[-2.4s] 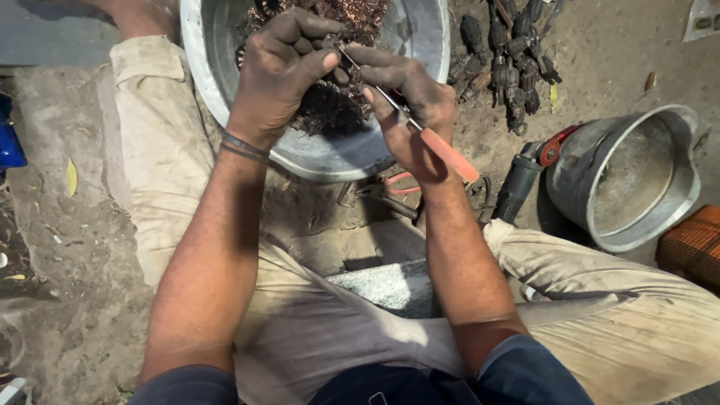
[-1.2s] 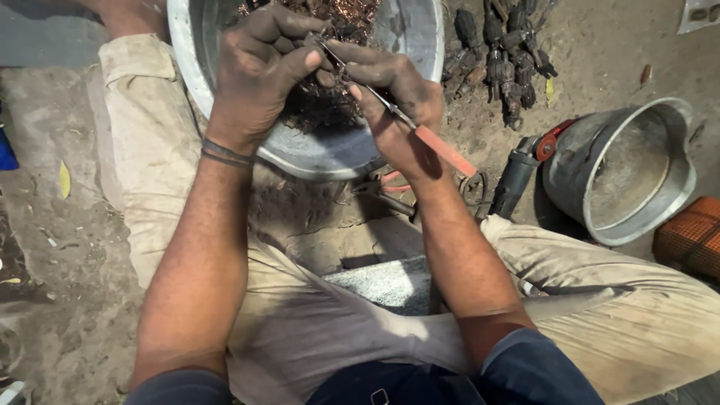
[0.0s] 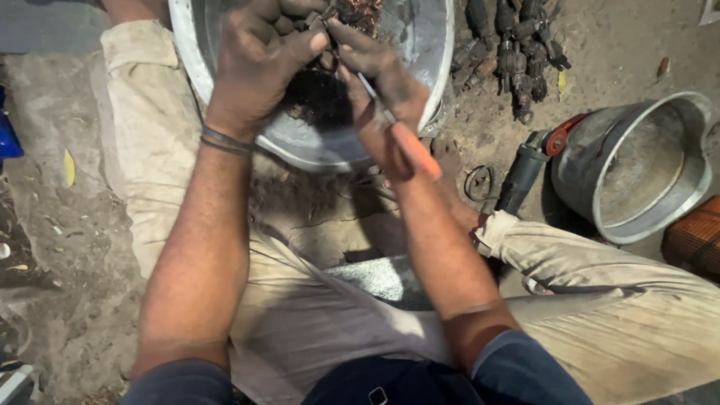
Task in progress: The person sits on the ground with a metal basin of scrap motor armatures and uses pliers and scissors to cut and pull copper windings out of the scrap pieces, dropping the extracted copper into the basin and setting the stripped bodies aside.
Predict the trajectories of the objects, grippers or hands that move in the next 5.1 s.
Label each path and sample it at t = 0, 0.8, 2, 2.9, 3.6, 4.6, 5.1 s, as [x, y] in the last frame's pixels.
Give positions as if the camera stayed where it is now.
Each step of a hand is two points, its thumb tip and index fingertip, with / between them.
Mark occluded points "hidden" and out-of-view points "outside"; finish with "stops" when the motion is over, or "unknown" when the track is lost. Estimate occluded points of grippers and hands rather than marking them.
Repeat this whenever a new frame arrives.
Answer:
orange-handled scissors: [386, 115] [342, 124] [360, 117] [370, 73] [397, 80] [406, 61] [390, 81]
small motor armature with thin shaft: [318, 23] hidden [298, 34] hidden hidden hidden hidden
left hand: [318, 32]/[316, 19] [301, 13]/[308, 25] [276, 0]/[309, 42] [307, 10]/[313, 20] [288, 7]/[305, 33] [345, 40]/[354, 32] [315, 16]/[338, 43]
right hand: [339, 65]/[340, 57] [308, 76]/[309, 64] [315, 74]/[316, 66] [322, 41]/[319, 22] [360, 51]/[356, 26] [374, 30]/[377, 33] [355, 66]/[351, 46]

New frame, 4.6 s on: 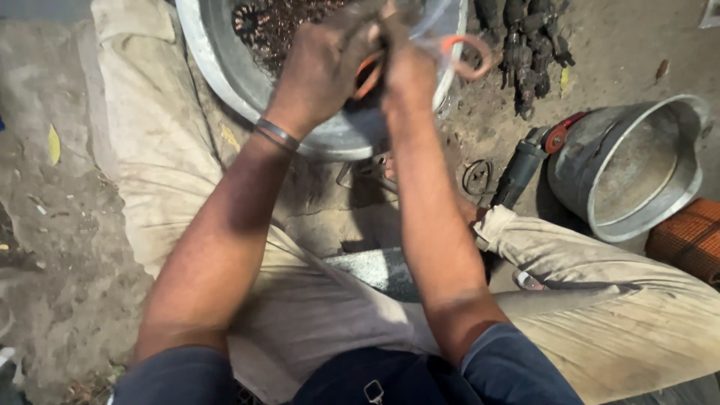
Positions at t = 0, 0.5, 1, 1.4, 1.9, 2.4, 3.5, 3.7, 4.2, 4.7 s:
orange-handled scissors: [419, 47] [405, 67] [381, 78] [392, 68] [390, 69] [396, 64] [395, 57] [401, 58] [414, 76] [402, 67]
small motor armature with thin shaft: hidden hidden hidden [359, 14] hidden hidden [342, 24] [345, 23] [343, 13] [351, 23]
left hand: [365, 20]/[374, 12] outside/[355, 24] [348, 6]/[354, 14] [339, 10]/[342, 23] [339, 12]/[338, 36] [338, 12]/[335, 43] [336, 41]/outside [340, 45]/outside [344, 25]/[357, 5] [352, 27]/[371, 2]
right hand: [388, 12]/[390, 17] [371, 49]/[367, 28] [349, 44]/[358, 36] [351, 38]/[349, 42] [354, 36]/[340, 42] [357, 36]/[346, 33] [354, 32]/[353, 20] [359, 37]/[359, 22] [381, 40]/[384, 31] [361, 37]/[355, 24]

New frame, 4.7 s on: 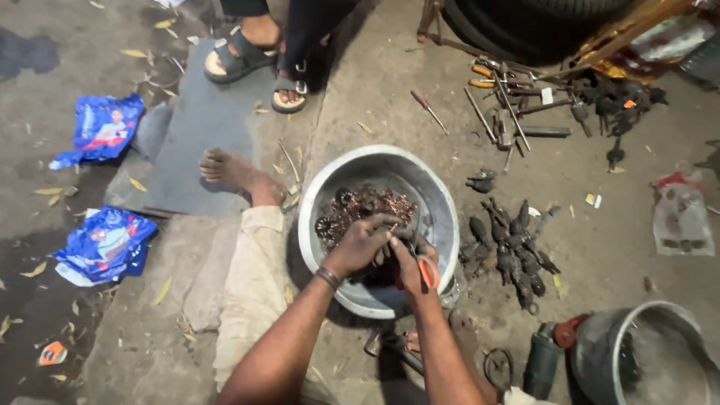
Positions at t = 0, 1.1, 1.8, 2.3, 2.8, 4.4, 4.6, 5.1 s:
orange-handled scissors: [419, 259] [430, 266] [417, 272] [419, 267] [436, 267] [431, 298] [377, 369] [340, 352]
small motor armature with thin shaft: [388, 233] [387, 230] [387, 235] [388, 228] [389, 235] [368, 227] hidden hidden
left hand: [389, 235]/[400, 224] [387, 238]/[390, 220] [388, 239]/[391, 226] [388, 235]/[390, 223] [389, 238]/[394, 227] [372, 219]/[373, 215] [370, 222]/[373, 217] unknown
right hand: [394, 240]/[391, 234] [406, 251]/[409, 240] [400, 254]/[400, 247] [398, 246]/[401, 242] [404, 253]/[405, 247] [402, 277]/[394, 269] [385, 382]/[390, 375] [359, 369]/[360, 357]

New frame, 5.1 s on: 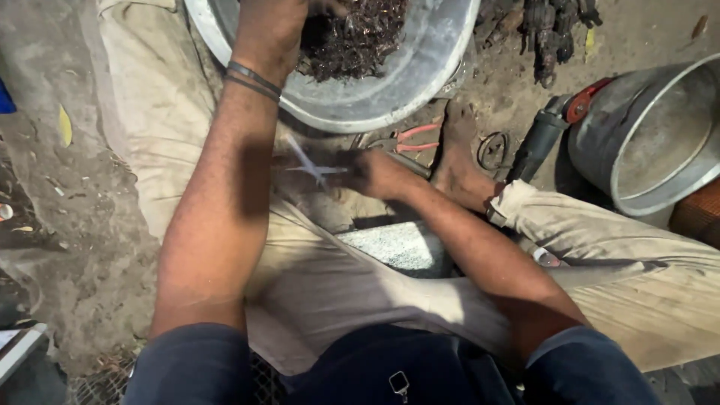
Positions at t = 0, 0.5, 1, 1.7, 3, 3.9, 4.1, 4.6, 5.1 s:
pink-handled pliers: [403, 141] [401, 145] [388, 160] [410, 38] [343, 24] [366, 36] [370, 33] [368, 34] [365, 38]
right hand: [341, 178]/[340, 162] [391, 162]/[393, 130] [385, 181]/[385, 153] [390, 78]/[397, 77] [341, 71]/[345, 61] [354, 79]/[359, 80] [356, 78]/[362, 89] stops

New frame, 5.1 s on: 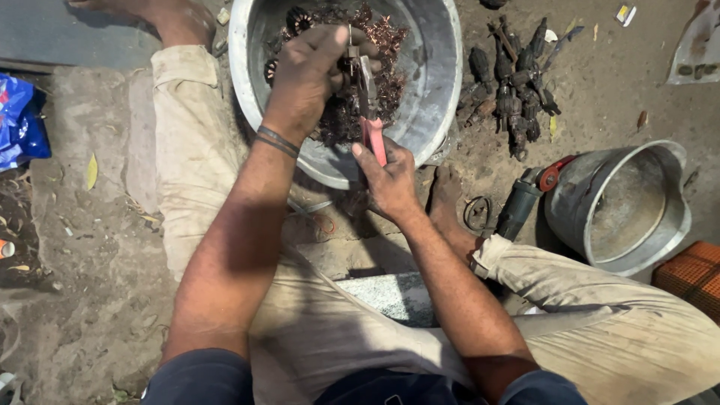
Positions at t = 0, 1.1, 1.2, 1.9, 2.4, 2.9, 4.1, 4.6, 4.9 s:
pink-handled pliers: [370, 117] [376, 138] [384, 130] [379, 120] [356, 167] [364, 146] [385, 117] [384, 132] [400, 131]
small motor armature with thin shaft: [352, 49] [340, 56] [342, 56] [350, 52] [348, 52] [345, 51] [356, 54] [366, 59] [344, 60]
left hand: [341, 33]/[357, 38] [339, 32]/[332, 45] [343, 39]/[334, 47] [360, 49]/[346, 51] [326, 33]/[334, 39] [335, 32]/[349, 37] [360, 48]/[350, 60] [360, 58]/[361, 59] [336, 40]/[353, 40]
right hand: [358, 148]/[361, 154] [368, 173]/[370, 171] [375, 168]/[380, 167] [370, 150]/[383, 155] [354, 190]/[366, 202] [361, 182]/[363, 181] [377, 149]/[387, 155] [376, 167]/[382, 164] [391, 165]/[394, 163]

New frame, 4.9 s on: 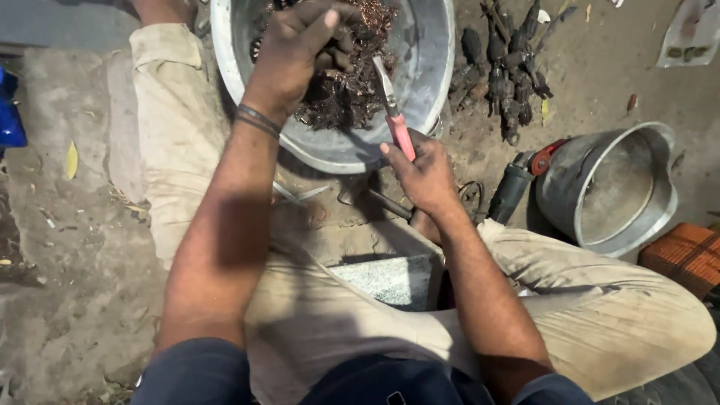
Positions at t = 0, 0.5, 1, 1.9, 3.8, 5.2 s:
orange-handled scissors: [298, 201] [298, 201] [298, 201] [298, 201] hidden [437, 132]
pink-handled pliers: [394, 114] [405, 98] [400, 99] [383, 103] [369, 206] hidden
small motor armature with thin shaft: [335, 38] [353, 35] [362, 44] [364, 37] hidden hidden
left hand: [326, 16]/[344, 17] [350, 42]/[359, 19] [359, 56]/[360, 32] [356, 28]/[367, 32] [357, 30]/[352, 13] [336, 32]/[348, 19]
right hand: [384, 149]/[387, 147] [394, 139]/[400, 130] [394, 133]/[405, 112] [372, 137]/[375, 150] [372, 214]/[388, 214] [429, 139]/[424, 117]

